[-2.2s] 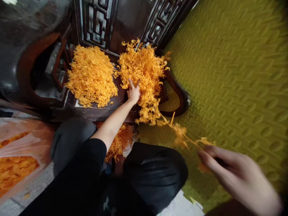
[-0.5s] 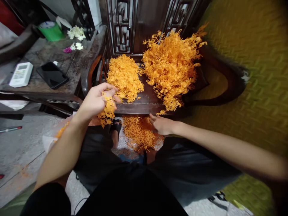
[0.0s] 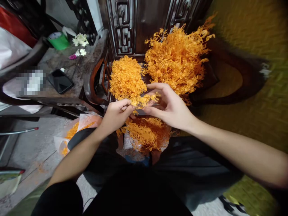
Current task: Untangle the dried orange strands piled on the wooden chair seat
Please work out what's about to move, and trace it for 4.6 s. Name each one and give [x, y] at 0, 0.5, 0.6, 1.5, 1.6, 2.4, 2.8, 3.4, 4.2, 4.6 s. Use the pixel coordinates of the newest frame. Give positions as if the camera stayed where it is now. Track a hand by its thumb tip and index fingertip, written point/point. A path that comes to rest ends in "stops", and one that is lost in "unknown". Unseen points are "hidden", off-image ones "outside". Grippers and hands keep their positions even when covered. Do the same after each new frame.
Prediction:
dried orange branching sprig: [140, 105] [112, 130] [104, 134] [102, 131] [104, 131] [108, 133] [125, 134] [127, 132] [131, 126] [142, 117]
left hand: [136, 106]/[135, 111] [128, 100]/[126, 107] [125, 99]/[122, 108] [127, 103]/[124, 112] [131, 108]/[127, 115] [138, 109]/[132, 116] [157, 109]/[139, 114] [158, 119]/[153, 118] [156, 106]/[152, 97] [148, 93]/[153, 94]
right hand: [144, 110]/[145, 87] [136, 67]/[138, 74] [159, 39]/[158, 52] [153, 94]/[148, 92] [149, 96]/[140, 92] [170, 85]/[167, 91] [149, 98]/[143, 107] [183, 96]/[175, 92] [172, 94]/[163, 90] [153, 104]/[149, 107]

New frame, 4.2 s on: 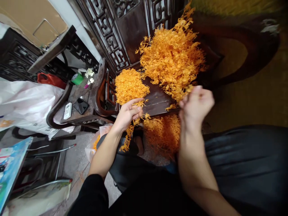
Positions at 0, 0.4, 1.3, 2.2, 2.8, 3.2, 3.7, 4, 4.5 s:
dried orange branching sprig: [130, 129] [139, 119] [149, 112] [132, 130] [131, 123] [138, 121] [134, 121] [135, 123] [130, 124]
handful of dried orange leaves: hidden hidden [194, 111] [196, 100] [144, 127] [153, 115] [153, 111] stops
left hand: [147, 107]/[145, 99] [138, 98]/[144, 97] [142, 94]/[142, 94] [151, 107]/[153, 107] [127, 91]/[128, 93] [144, 103]/[142, 107] [143, 111]/[140, 117] [144, 116]/[141, 121] [140, 113]/[136, 120]
right hand: [156, 93]/[152, 91] [144, 106]/[144, 109] [179, 108]/[187, 120] [179, 97]/[186, 101] [135, 124]/[132, 118] [140, 109]/[142, 116] [153, 98]/[149, 105] [145, 104]/[145, 106] unknown

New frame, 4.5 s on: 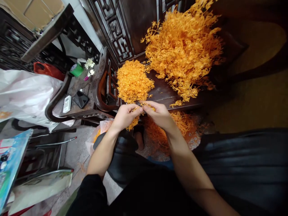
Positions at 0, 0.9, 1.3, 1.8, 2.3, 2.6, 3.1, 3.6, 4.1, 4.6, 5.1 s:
dried orange branching sprig: [134, 121] [145, 104] [135, 128] [138, 119] [143, 111] [146, 112] [136, 104] [131, 107] [134, 108] [128, 100] [138, 121]
handful of dried orange leaves: [158, 107] [155, 108] [180, 98] [147, 111] [165, 96] [173, 96] [142, 105] [169, 101] [145, 108] [168, 99] [155, 108]
left hand: [145, 110]/[141, 117] [145, 102]/[141, 100] [137, 99]/[132, 102] [138, 96]/[135, 98] [131, 92]/[128, 94] [133, 92]/[130, 95] [131, 91]/[128, 94] [106, 84]/[106, 90] [118, 86]/[118, 92] [108, 86]/[110, 94] [129, 91]/[127, 97]

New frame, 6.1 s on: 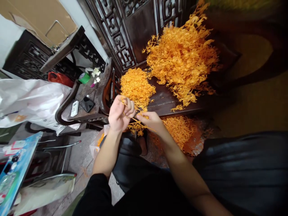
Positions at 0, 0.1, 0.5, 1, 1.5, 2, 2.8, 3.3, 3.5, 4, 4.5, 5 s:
dried orange branching sprig: [136, 123] [142, 123] [139, 124] [131, 126] [142, 128] [137, 133] [146, 136] [144, 133] [142, 130] [141, 125] [144, 115] [134, 101]
handful of dried orange leaves: [145, 116] [150, 114] [150, 116] [155, 111] [160, 109] [157, 110] [164, 103] [173, 101] [159, 111] [145, 116] [165, 112] [148, 114]
left hand: [122, 102]/[125, 107] [122, 114]/[131, 122] [144, 115]/[140, 105] [142, 107]/[138, 108] [146, 110]/[143, 118] [148, 114]/[146, 121] [148, 121]/[145, 128] [144, 122]/[140, 128] [142, 118]/[141, 120] [136, 116]/[138, 112] [139, 107]/[137, 106] [141, 103]/[135, 103]
right hand: [136, 114]/[138, 119] [139, 111]/[138, 116] [138, 114]/[138, 119] [151, 103]/[151, 106] [153, 100]/[151, 105] [150, 101]/[147, 104] [159, 95]/[156, 94] [167, 90]/[166, 96] [150, 105]/[145, 102] [136, 115]/[133, 106] [154, 106]/[156, 110] [137, 108]/[138, 114]

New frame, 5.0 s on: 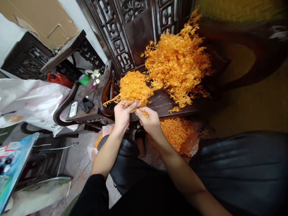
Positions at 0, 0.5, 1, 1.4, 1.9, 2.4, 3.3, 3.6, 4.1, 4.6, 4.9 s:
dried orange branching sprig: [133, 102] [134, 101] [148, 111] [147, 143] [144, 134] [132, 112] [139, 122] [141, 124] [132, 114] [137, 116] [137, 121]
handful of dried orange leaves: [146, 115] [149, 116] [163, 110] [152, 127] [149, 127] [155, 117] [162, 110] [153, 114] [160, 119] [167, 110] [157, 115]
left hand: [140, 103]/[133, 103] [129, 100]/[123, 102] [132, 123]/[135, 114] [150, 122]/[151, 125] [151, 131]/[151, 123] [140, 114]/[137, 110] [141, 109]/[138, 109] [143, 107]/[140, 112] [130, 102]/[128, 105] [142, 112]/[139, 124] [145, 116]/[139, 127]
right hand: [136, 109]/[137, 115] [139, 115]/[135, 111] [152, 108]/[150, 117] [146, 137]/[149, 140] [142, 132]/[141, 133] [143, 114]/[142, 110] [155, 105]/[154, 102] [143, 111]/[142, 109] [147, 115]/[149, 119] [163, 101]/[164, 107] [154, 105]/[152, 105]

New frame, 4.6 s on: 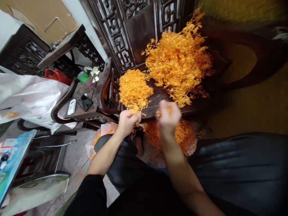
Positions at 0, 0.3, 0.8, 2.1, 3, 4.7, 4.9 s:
dried orange branching sprig: [136, 115] [136, 121] [129, 128] [123, 135] [137, 107] [154, 134] hidden
handful of dried orange leaves: [166, 110] [156, 115] [156, 114] [146, 121] [144, 118] [130, 89] hidden
left hand: [141, 112]/[138, 123] [144, 116]/[138, 127] [138, 128]/[132, 132] [141, 125]/[136, 131] [138, 104]/[139, 106] [152, 128]/[153, 131] unknown
right hand: [162, 101]/[163, 107] [153, 105]/[151, 105] [148, 110]/[145, 107] [141, 117]/[140, 116] [134, 114]/[133, 113] [124, 86]/[123, 75] [129, 77]/[130, 68]

